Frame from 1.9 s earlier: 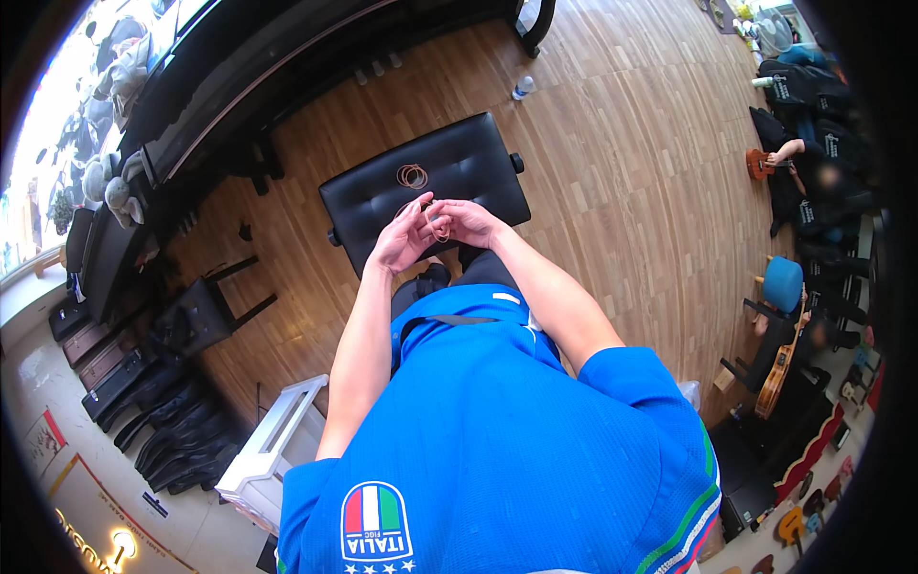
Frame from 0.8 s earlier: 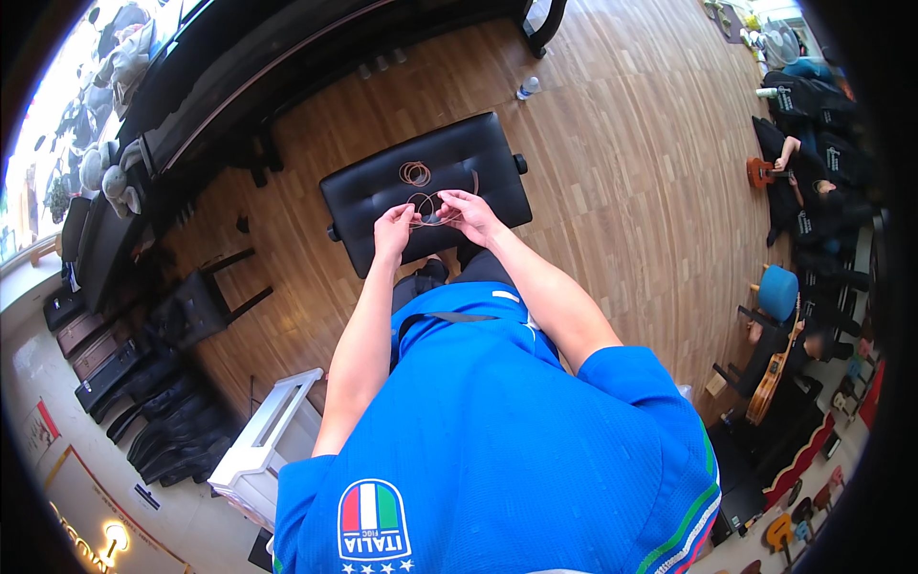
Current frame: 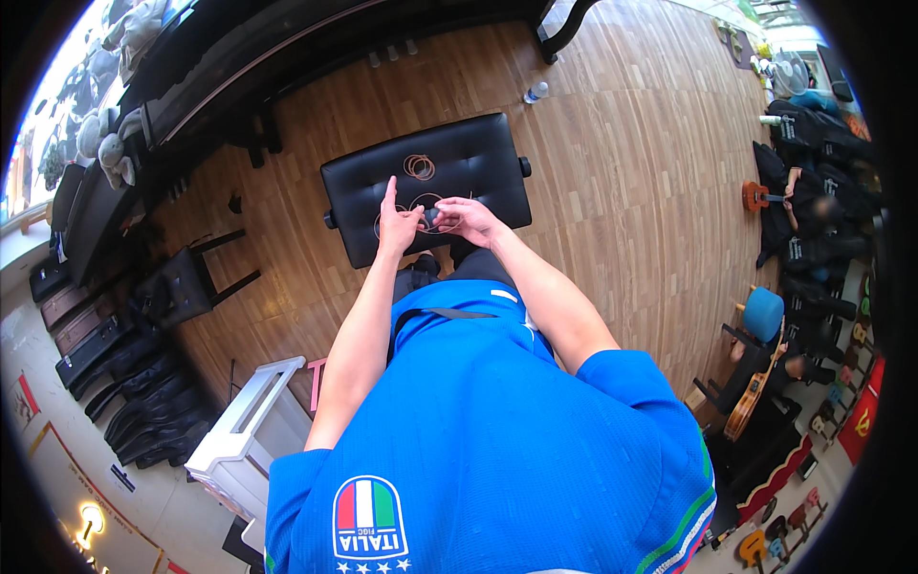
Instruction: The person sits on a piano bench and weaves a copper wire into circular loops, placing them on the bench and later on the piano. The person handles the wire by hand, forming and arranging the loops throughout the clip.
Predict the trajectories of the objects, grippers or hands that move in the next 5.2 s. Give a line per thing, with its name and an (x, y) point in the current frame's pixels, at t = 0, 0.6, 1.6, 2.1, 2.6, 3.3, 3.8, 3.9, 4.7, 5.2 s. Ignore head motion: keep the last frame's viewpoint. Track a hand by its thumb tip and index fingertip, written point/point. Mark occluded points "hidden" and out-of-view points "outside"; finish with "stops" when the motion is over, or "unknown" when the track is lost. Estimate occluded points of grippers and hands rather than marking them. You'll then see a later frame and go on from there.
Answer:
long copper wire: (426, 214) (433, 219) (440, 227) (445, 216) (455, 241) (421, 207) (403, 201) (392, 209) (382, 165) (374, 166)
left hand: (419, 206)/(394, 178) (427, 213)/(430, 210) (411, 204)/(423, 215) (414, 219)/(412, 226) (417, 220)/(417, 226) (385, 231)/(385, 234) (333, 234)/(341, 242) (313, 242)/(322, 246) (350, 243)/(357, 242) (372, 250)/(372, 263)
right hand: (443, 202)/(435, 204) (441, 198)/(435, 214) (441, 226)/(440, 225) (475, 223)/(467, 202) (498, 222)/(497, 221) (444, 213)/(464, 226) (475, 215)/(498, 224) (475, 212)/(493, 224) (481, 198)/(479, 190) (455, 189)/(457, 184)

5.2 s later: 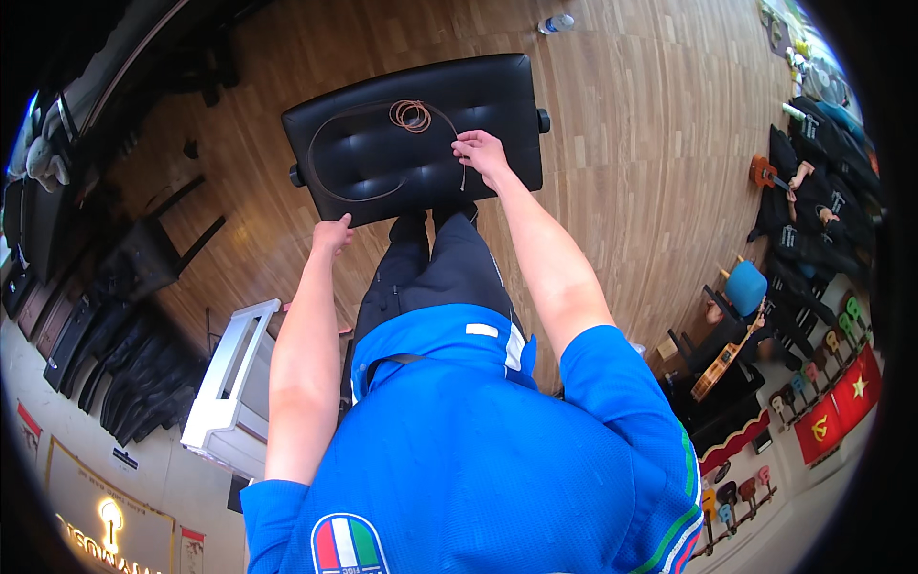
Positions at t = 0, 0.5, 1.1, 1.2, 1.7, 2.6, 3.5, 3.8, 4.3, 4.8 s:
long copper wire: (351, 112) (348, 151) (379, 163) (375, 161) (393, 225) (394, 214) (424, 198) (432, 191) (421, 224) (415, 235)
left hand: (350, 213)/(350, 226) (416, 164)/(417, 142) (361, 184)/(361, 179) (361, 186)/(360, 179) (386, 214)/(381, 208) (358, 186)/(369, 189) (412, 225)/(410, 219) (421, 214)/(424, 214) (398, 209)/(398, 206) (396, 198)/(403, 218)
right hand: (454, 144)/(457, 137) (431, 161)/(427, 156) (479, 117)/(468, 132) (483, 109)/(468, 118) (378, 187)/(381, 194) (407, 200)/(392, 215) (467, 101)/(448, 102) (447, 112)/(436, 110) (420, 203)/(410, 222) (434, 205)/(414, 220)

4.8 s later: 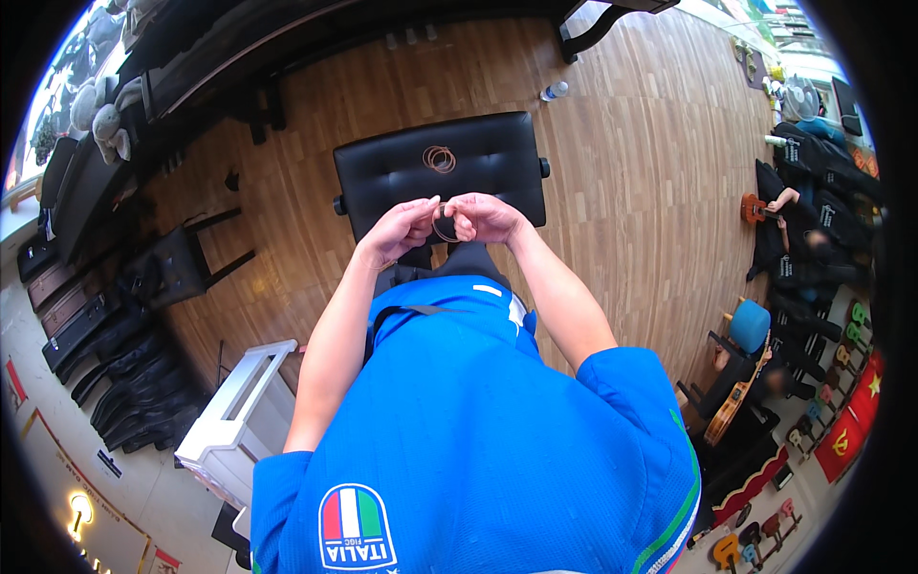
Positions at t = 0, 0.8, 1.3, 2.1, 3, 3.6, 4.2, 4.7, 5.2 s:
long copper wire: (446, 227) (443, 224) (440, 215) (439, 215) (441, 212) (449, 214) (451, 209) (448, 190) (427, 184)
left hand: (432, 198)/(437, 215) (443, 220)/(430, 225) (429, 196)/(434, 211) (430, 194)/(435, 208) (429, 194)/(436, 205) (434, 196)/(444, 207) (441, 198)/(448, 204) (429, 197)/(436, 194) (409, 197)/(416, 192)
right hand: (461, 202)/(446, 214) (442, 211)/(443, 227) (441, 192)/(438, 205) (458, 191)/(436, 207) (446, 196)/(441, 191) (463, 198)/(447, 206) (458, 201)/(464, 200) (461, 177)/(456, 179) (443, 182)/(440, 187)

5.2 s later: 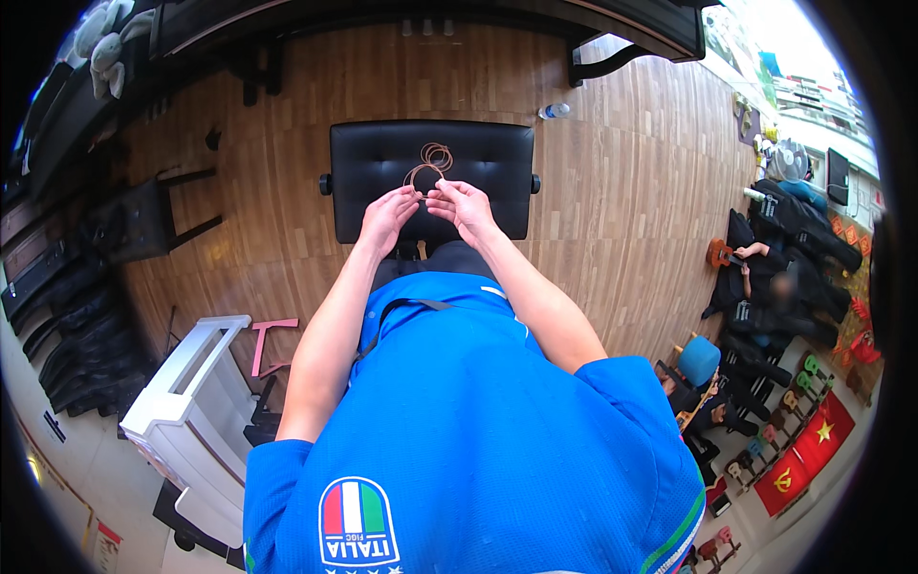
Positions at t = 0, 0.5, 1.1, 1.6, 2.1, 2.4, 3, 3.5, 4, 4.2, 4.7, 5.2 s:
long copper wire: (426, 181) (419, 183) (432, 186) (422, 190) (421, 197) (426, 196) (418, 178) (434, 182) (435, 199) (436, 202) (438, 202) (444, 202)
left hand: (406, 191)/(412, 187) (414, 190)/(412, 182) (428, 196)/(428, 190) (423, 198)/(422, 189) (428, 206)/(430, 190) (443, 221)/(443, 198) (405, 177)/(418, 179) (419, 179)/(432, 182) (420, 190)/(431, 197) (423, 194)/(432, 200) (429, 191)/(435, 185) (427, 189)/(436, 187)
right hand: (444, 181)/(438, 186) (436, 182)/(430, 188) (448, 184)/(444, 184) (442, 191)/(438, 186) (437, 197)/(434, 192) (442, 195)/(437, 189) (449, 191)/(447, 199) (468, 180)/(460, 175) (448, 187)/(440, 180) (443, 186)/(440, 183) (456, 181)/(453, 178) (458, 188)/(452, 190)

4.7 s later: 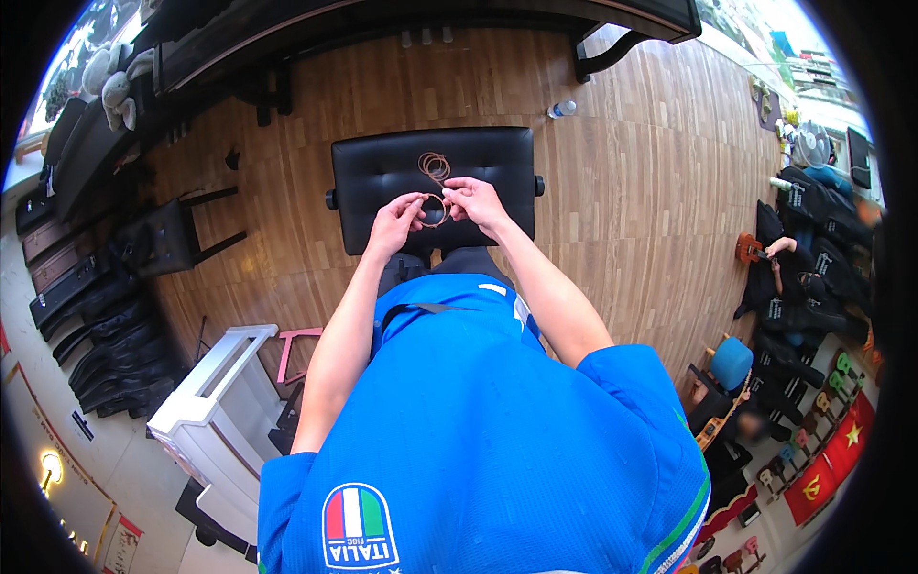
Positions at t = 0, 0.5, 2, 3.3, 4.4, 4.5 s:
long copper wire: (430, 211) (435, 211) (430, 220) (434, 236) (417, 203) (408, 194)
left hand: (419, 201)/(426, 195) (417, 200)/(427, 197) (420, 208)/(427, 195) (420, 223)/(423, 227) (412, 204)/(416, 200) (405, 194)/(408, 191)
right hand: (446, 189)/(446, 186) (448, 196)/(443, 198) (434, 209)/(432, 203) (437, 220)/(437, 224) (430, 206)/(432, 216) (426, 210)/(434, 217)

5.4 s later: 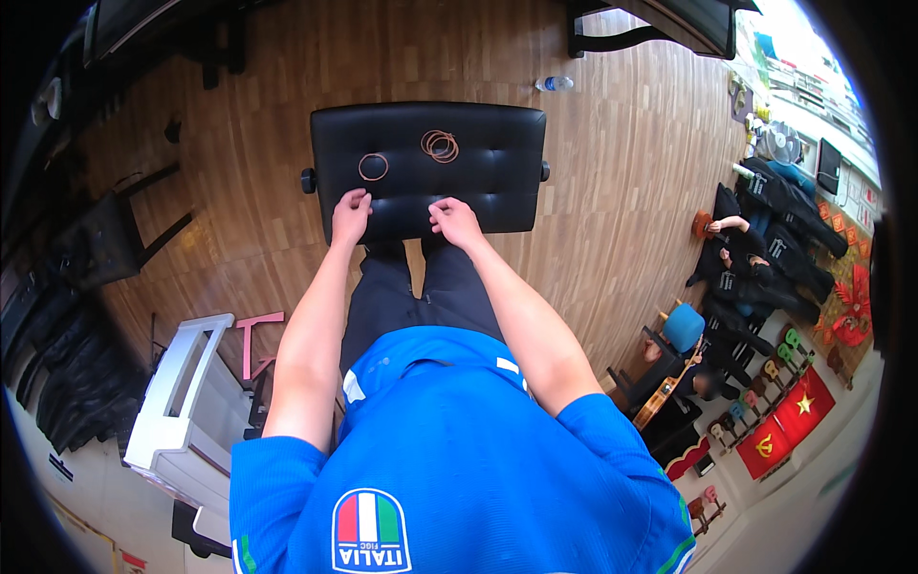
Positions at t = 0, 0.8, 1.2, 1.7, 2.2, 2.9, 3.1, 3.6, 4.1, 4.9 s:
copper wire coil with protruding end: (436, 145) (433, 145) (420, 181) (433, 223) (418, 222) (391, 188) stops
copper wire coil: (442, 148) (442, 148) (442, 148) (442, 148) (442, 148) (442, 148) (442, 148) (442, 148) (445, 148) (437, 179)
left hand: (369, 195)/(363, 191) (419, 259)/(418, 260) (417, 227)/(404, 223) (421, 226)/(420, 222) (406, 224)/(403, 217) (374, 200)/(369, 195) (379, 210)/(367, 197) (381, 223)/(374, 213) (380, 221)/(373, 213) (403, 208)/(385, 201)
right hand: (431, 208)/(432, 210) (442, 148)/(441, 156) (428, 179)/(429, 182) (436, 212)/(434, 211) (424, 211)/(422, 206) (425, 252)/(426, 251) (422, 259)/(422, 258) (446, 199)/(451, 197) (457, 150)/(465, 153) (464, 195)/(464, 194)

